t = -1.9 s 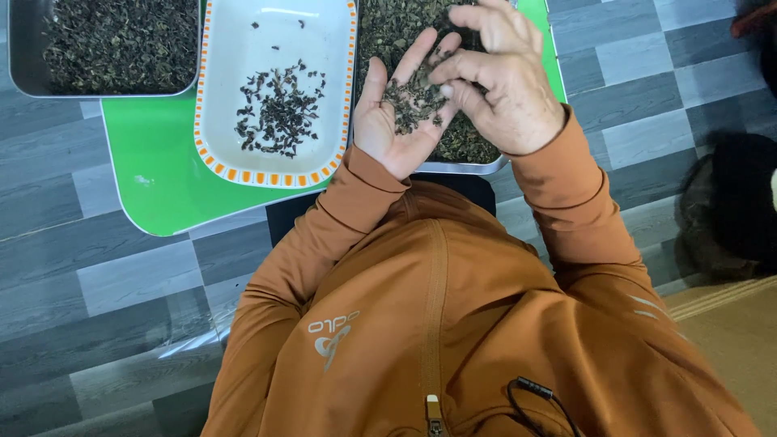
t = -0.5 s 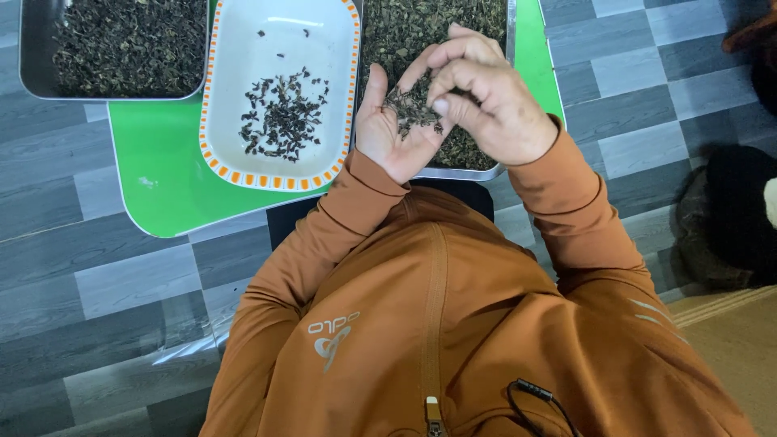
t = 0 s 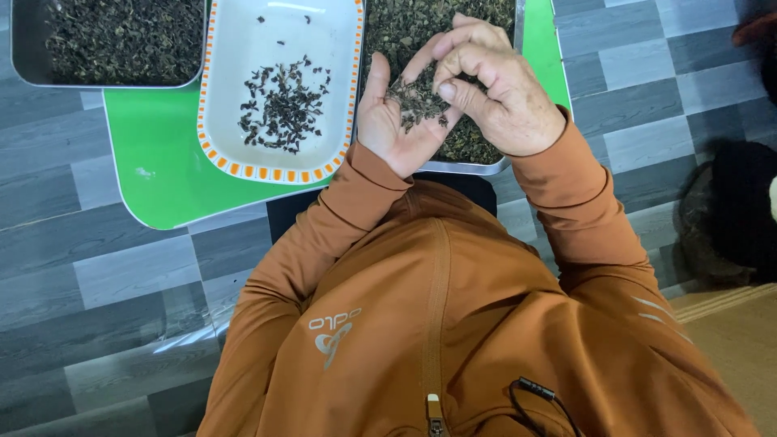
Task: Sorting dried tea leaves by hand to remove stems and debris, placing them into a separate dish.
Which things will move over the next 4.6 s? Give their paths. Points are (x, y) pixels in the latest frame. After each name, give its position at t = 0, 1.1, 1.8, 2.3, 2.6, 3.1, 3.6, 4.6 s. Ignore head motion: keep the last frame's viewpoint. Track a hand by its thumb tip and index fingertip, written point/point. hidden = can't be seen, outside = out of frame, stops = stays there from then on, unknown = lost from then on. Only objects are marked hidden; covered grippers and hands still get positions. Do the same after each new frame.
handful of dried tea leaves: (418, 102) (411, 100) (414, 95) (411, 95) (401, 108) (410, 100) (410, 87) (412, 97)
left hand: (376, 57)/(435, 54) (370, 58)/(434, 41) (372, 59)/(431, 44) (371, 60)/(431, 45) (371, 61)/(432, 49) (368, 57)/(400, 68) (363, 55)/(418, 23) (368, 54)/(430, 28)
right hand: (438, 92)/(443, 96) (435, 134)/(414, 142) (429, 133)/(423, 125) (422, 116)/(418, 122) (414, 93)/(409, 91) (405, 46)/(396, 44) (418, 129)/(416, 101) (443, 109)/(428, 111)

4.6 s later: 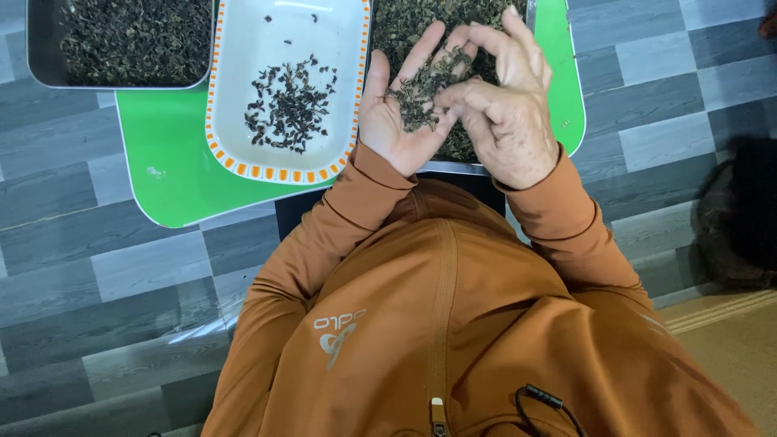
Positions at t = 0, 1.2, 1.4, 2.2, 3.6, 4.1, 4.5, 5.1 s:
handful of dried tea leaves: (421, 95) (417, 99) (416, 97) (427, 109) (427, 109) (431, 119) stops
left hand: (377, 52)/(440, 25) (382, 51)/(437, 34) (380, 49)/(431, 38) (419, 62)/(435, 55) (426, 61)/(433, 62) (429, 61)/(432, 70) (422, 70)/(436, 66) (421, 73)/(433, 72)
right hand: (452, 107)/(436, 109) (457, 82)/(458, 83) (448, 75)/(451, 69) (452, 48)/(453, 44) (446, 58)/(443, 53) (448, 69)/(446, 64) (469, 42)/(470, 44) (440, 74)/(438, 69)

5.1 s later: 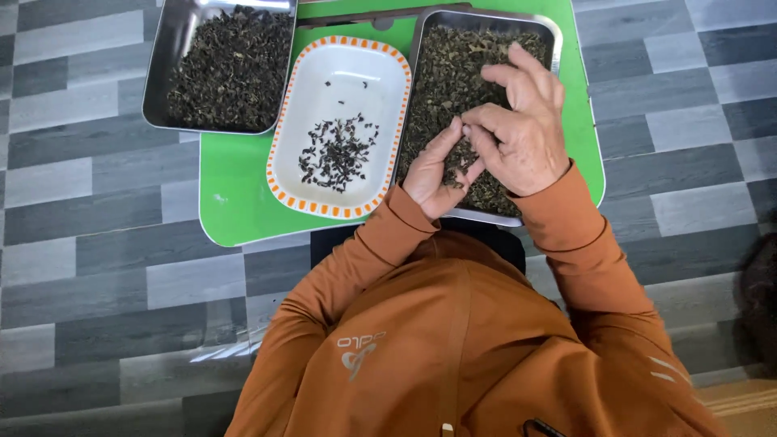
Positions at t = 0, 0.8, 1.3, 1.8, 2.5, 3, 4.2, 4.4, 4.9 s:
handful of dried tea leaves: (458, 163) (446, 150) (448, 154) (449, 157) (452, 159) stops
left hand: (454, 126)/(465, 126) (416, 114)/(455, 101) (418, 116)/(463, 102) (421, 118)/(463, 103) (426, 117)/(472, 108) (421, 119)/(466, 107) (424, 120)/(463, 123) (421, 119)/(470, 110) (424, 120)/(473, 113)
right hand: (469, 126)/(467, 123) (458, 85)/(444, 80) (485, 130)/(465, 125) (482, 128)/(477, 123) (483, 111)/(481, 111) (492, 106)/(495, 111) (470, 131)/(456, 133) (478, 122)/(480, 120) (490, 115)/(487, 112)

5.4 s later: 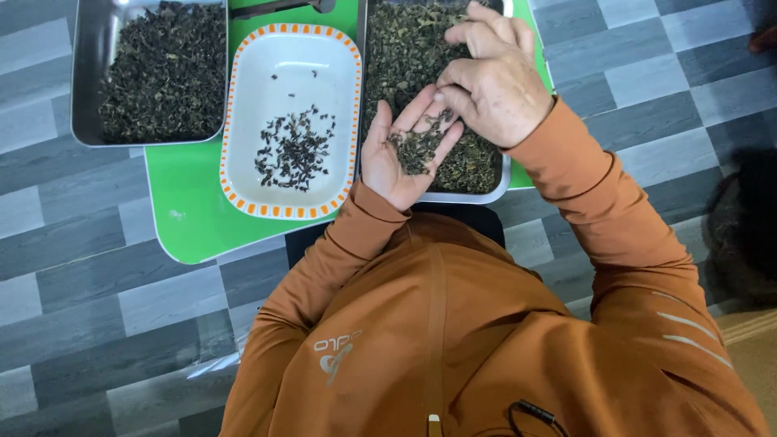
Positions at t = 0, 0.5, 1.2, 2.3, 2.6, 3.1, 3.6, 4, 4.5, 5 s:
left hand: (381, 102)/(430, 91) (389, 102)/(438, 91) (382, 104)/(428, 88) (391, 97)/(433, 74) (388, 101)/(426, 75) (388, 99)/(433, 75) (389, 103)/(432, 77) (395, 100)/(437, 76) (410, 106)/(440, 87) (413, 107)/(442, 81)
right hand: (442, 93)/(446, 85) (439, 107)/(446, 99) (446, 81)/(439, 79) (456, 104)/(444, 108) (482, 123)/(455, 127) (454, 138)/(426, 133) (452, 132)/(422, 129) (460, 122)/(444, 124) (422, 123)/(427, 121) (444, 117)/(432, 112)

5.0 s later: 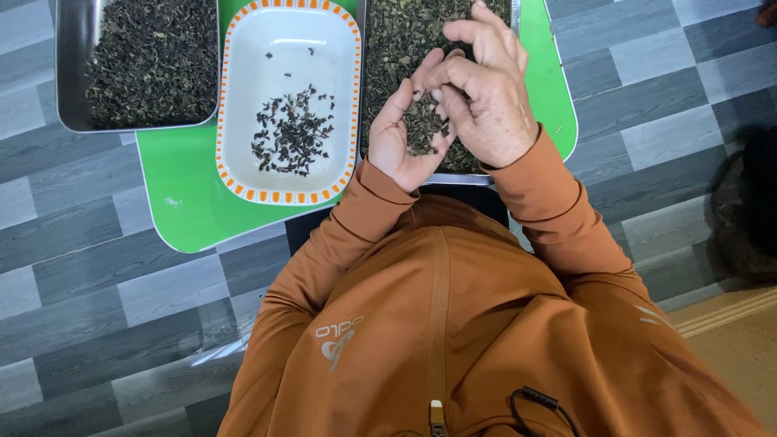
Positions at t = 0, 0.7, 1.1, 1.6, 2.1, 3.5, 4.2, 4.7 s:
handful of dried tea leaves: (421, 126) (419, 131) (421, 125) (421, 129) (423, 134) (427, 138) (421, 145) (424, 135)
left hand: (408, 82)/(440, 53) (392, 78)/(443, 63) (388, 74)/(438, 58) (387, 76)/(440, 60) (393, 79)/(448, 65) (389, 80)/(449, 66) (380, 79)/(432, 82) (377, 81)/(447, 70)
right hand: (441, 92)/(429, 86) (428, 104)/(410, 98) (435, 89)/(431, 84) (439, 95)/(421, 96) (432, 102)/(432, 103) (439, 103)/(432, 101) (414, 130)/(415, 128) (442, 93)/(443, 96)

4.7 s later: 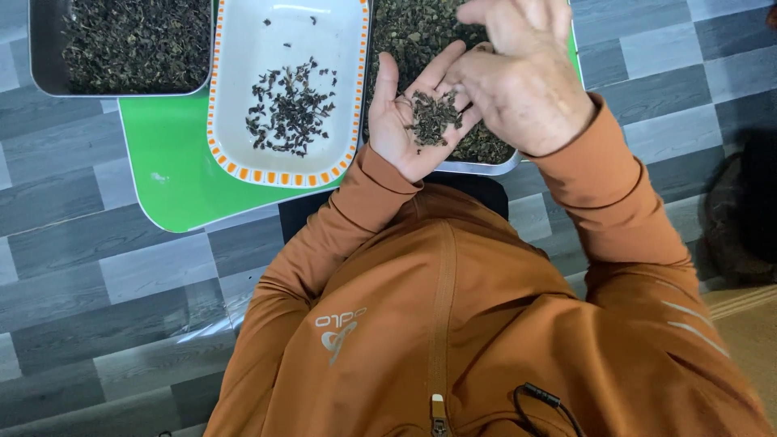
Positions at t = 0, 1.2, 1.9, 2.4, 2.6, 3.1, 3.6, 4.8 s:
handful of dried tea leaves: (432, 117) (429, 114) (422, 126) (419, 107) (418, 107) (415, 102) (422, 107) (426, 96)
left hand: (384, 55)/(462, 45) (382, 46)/(449, 52) (380, 54)/(442, 57) (372, 55)/(444, 44) (373, 56)/(441, 46) (374, 54)/(447, 44) (375, 47)/(453, 39) (400, 57)/(436, 51)
right hand: (457, 71)/(458, 74) (443, 46)/(444, 49) (394, 97)/(411, 111) (423, 131)/(428, 138) (428, 130)/(425, 131) (412, 133)/(423, 133) (449, 93)/(446, 104) (428, 123)/(426, 37)

